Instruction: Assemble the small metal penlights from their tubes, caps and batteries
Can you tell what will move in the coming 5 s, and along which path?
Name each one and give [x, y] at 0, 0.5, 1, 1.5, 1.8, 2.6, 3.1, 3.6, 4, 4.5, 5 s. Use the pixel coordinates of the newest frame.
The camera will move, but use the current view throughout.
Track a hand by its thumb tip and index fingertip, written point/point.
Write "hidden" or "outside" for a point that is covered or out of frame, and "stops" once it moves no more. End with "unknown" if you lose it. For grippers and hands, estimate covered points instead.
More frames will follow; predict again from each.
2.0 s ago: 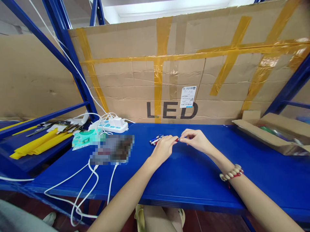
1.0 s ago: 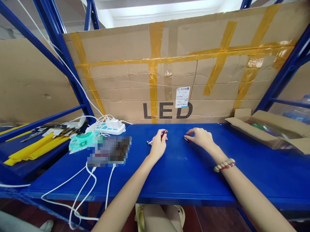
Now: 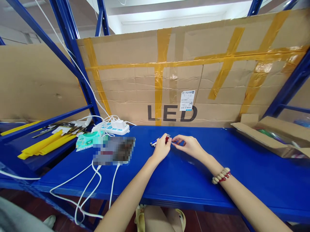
red metal penlight: [176, 142] [177, 141] [177, 145] [179, 141] [181, 136] [179, 139] [177, 145] [179, 144] [180, 144] [180, 144] [173, 142]
red metal penlight: [167, 139] [165, 138] [166, 139] [167, 139] [171, 139] [169, 139] [168, 145] [165, 143] [163, 142] [153, 139] [148, 142]
silver metal penlight: [154, 144] [154, 144] [154, 144] [154, 144] [154, 144] [154, 144] [160, 141] [164, 139] [161, 139] [152, 136] [146, 140]
left hand: [171, 139]/[170, 143] [170, 137]/[168, 140] [170, 139]/[169, 141] [172, 138]/[170, 142] [173, 139]/[174, 142] [172, 139]/[172, 138] [171, 148]/[169, 146] [167, 144]/[163, 134] [160, 141]/[159, 137] [150, 141]/[146, 137] [172, 143]/[173, 142]
right hand: [174, 144]/[172, 142] [175, 142]/[171, 139] [173, 145]/[170, 146] [175, 141]/[172, 142] [179, 135]/[174, 132] [176, 139]/[171, 134] [175, 145]/[172, 145] [177, 144]/[174, 146] [178, 144]/[175, 146] [177, 144]/[174, 146] [172, 143]/[167, 140]

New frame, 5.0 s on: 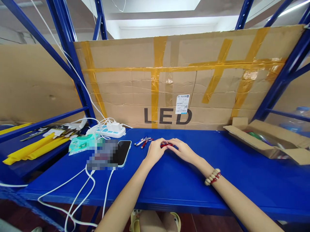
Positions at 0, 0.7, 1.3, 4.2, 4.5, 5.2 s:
left hand: [167, 146]/[168, 144] [168, 147]/[167, 144] [162, 148]/[160, 142] [161, 142]/[161, 139] [158, 138]/[160, 137] [156, 139]/[161, 138]
right hand: [168, 146]/[163, 142] [169, 145]/[166, 145] [168, 144]/[167, 148] unknown

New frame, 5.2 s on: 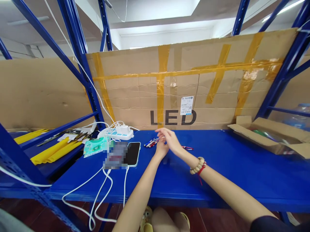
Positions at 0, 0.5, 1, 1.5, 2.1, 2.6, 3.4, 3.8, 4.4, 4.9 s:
red metal penlight: [186, 148] [179, 145] [172, 142] [169, 141] [172, 137] [175, 140] [176, 142] stops
left hand: [164, 140]/[169, 138] [161, 139]/[164, 136] [166, 136]/[167, 140] [172, 140]/[172, 138] [174, 138]/[171, 135] [157, 132]/[163, 132] [160, 133]/[167, 134] stops
right hand: [157, 130]/[152, 134] [178, 148]/[179, 146] [172, 143]/[172, 142] [172, 139]/[169, 141] [172, 137]/[169, 142] [170, 141]/[169, 142] [170, 143]/[171, 146] [170, 144]/[169, 145] stops

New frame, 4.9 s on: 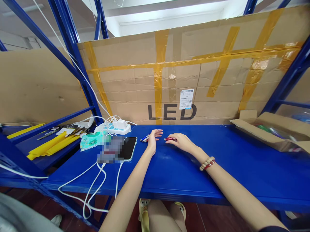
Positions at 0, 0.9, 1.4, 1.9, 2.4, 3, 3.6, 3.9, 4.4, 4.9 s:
red metal penlight: [171, 139] [170, 140] [170, 140] [170, 140] [177, 135] [197, 132] [194, 133] stops
red metal penlight: hidden hidden hidden hidden [155, 135] [156, 137] [167, 138] [167, 137] [171, 136] [171, 136]
left hand: [156, 129]/[163, 130] [155, 129]/[163, 131] [156, 129]/[163, 131] [156, 129]/[163, 131] [153, 137]/[156, 135] [151, 139]/[150, 138] [165, 140]/[166, 139] [166, 134]/[167, 135] [168, 134]/[168, 134] [163, 131]/[165, 134]
right hand: [166, 142]/[165, 141] [166, 142]/[164, 142] [166, 142]/[165, 142] [166, 142]/[165, 141] [175, 134]/[173, 134] [201, 132]/[195, 131] [168, 139]/[166, 137] [167, 138]/[165, 139] [168, 135]/[168, 141] [167, 137]/[166, 138]

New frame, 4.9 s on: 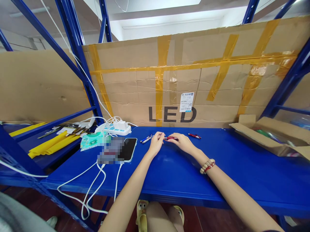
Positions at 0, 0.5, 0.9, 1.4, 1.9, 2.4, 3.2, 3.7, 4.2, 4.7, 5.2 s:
red metal penlight: [171, 139] [172, 140] [172, 139] [173, 139] [172, 139] [169, 140] [167, 141] [169, 139] [190, 136] [192, 134] [193, 136]
silver metal penlight: [147, 139] [147, 139] [147, 139] [147, 139] [147, 139] [147, 139] [147, 139] [147, 139] [152, 137] [152, 137] [163, 140]
left hand: [164, 133]/[165, 136] [158, 133]/[161, 134] [158, 132]/[162, 135] [157, 131]/[162, 134] [156, 129]/[162, 134] [157, 130]/[163, 134] [157, 129]/[163, 134] [156, 130]/[161, 133] [151, 139]/[149, 138] [149, 140]/[149, 139] [167, 141]/[168, 141]
right hand: [168, 139]/[166, 140] [167, 142]/[168, 142] [168, 141]/[166, 140] [168, 142]/[168, 141] [169, 137]/[170, 143] [165, 141]/[165, 143] [164, 142]/[163, 142] [166, 140]/[163, 139] [192, 138]/[189, 136] [196, 135]/[190, 134] [167, 140]/[164, 139]

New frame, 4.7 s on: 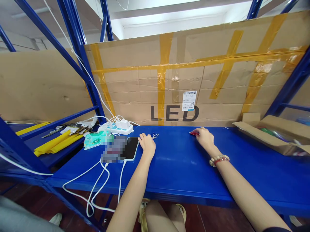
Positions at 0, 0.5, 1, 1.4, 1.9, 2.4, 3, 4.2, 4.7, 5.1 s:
silver metal penlight: [155, 136] [166, 139] [169, 135] [170, 136] [173, 136] [173, 138] [174, 137] [174, 137] [189, 136] [192, 134]
blue metal penlight: [147, 138] [147, 138] [147, 138] [147, 138] [147, 138] [147, 138] [147, 138] [147, 138] [152, 133] [153, 135]
left hand: [151, 139]/[151, 138] [169, 140]/[171, 140] [167, 132]/[169, 132] [170, 134]/[171, 132] [168, 132]/[169, 131] [159, 130]/[163, 131] [159, 131]/[164, 132] [156, 130]/[163, 130] [155, 138]/[156, 134] [154, 140]/[155, 136]
right hand: [199, 134]/[193, 133] [170, 139]/[167, 138] [171, 136]/[169, 136] [170, 137]/[168, 138] [170, 137]/[169, 139] [169, 138]/[174, 142] [170, 138]/[173, 141] [169, 139]/[170, 141] [193, 137]/[188, 135] [199, 135]/[193, 131]

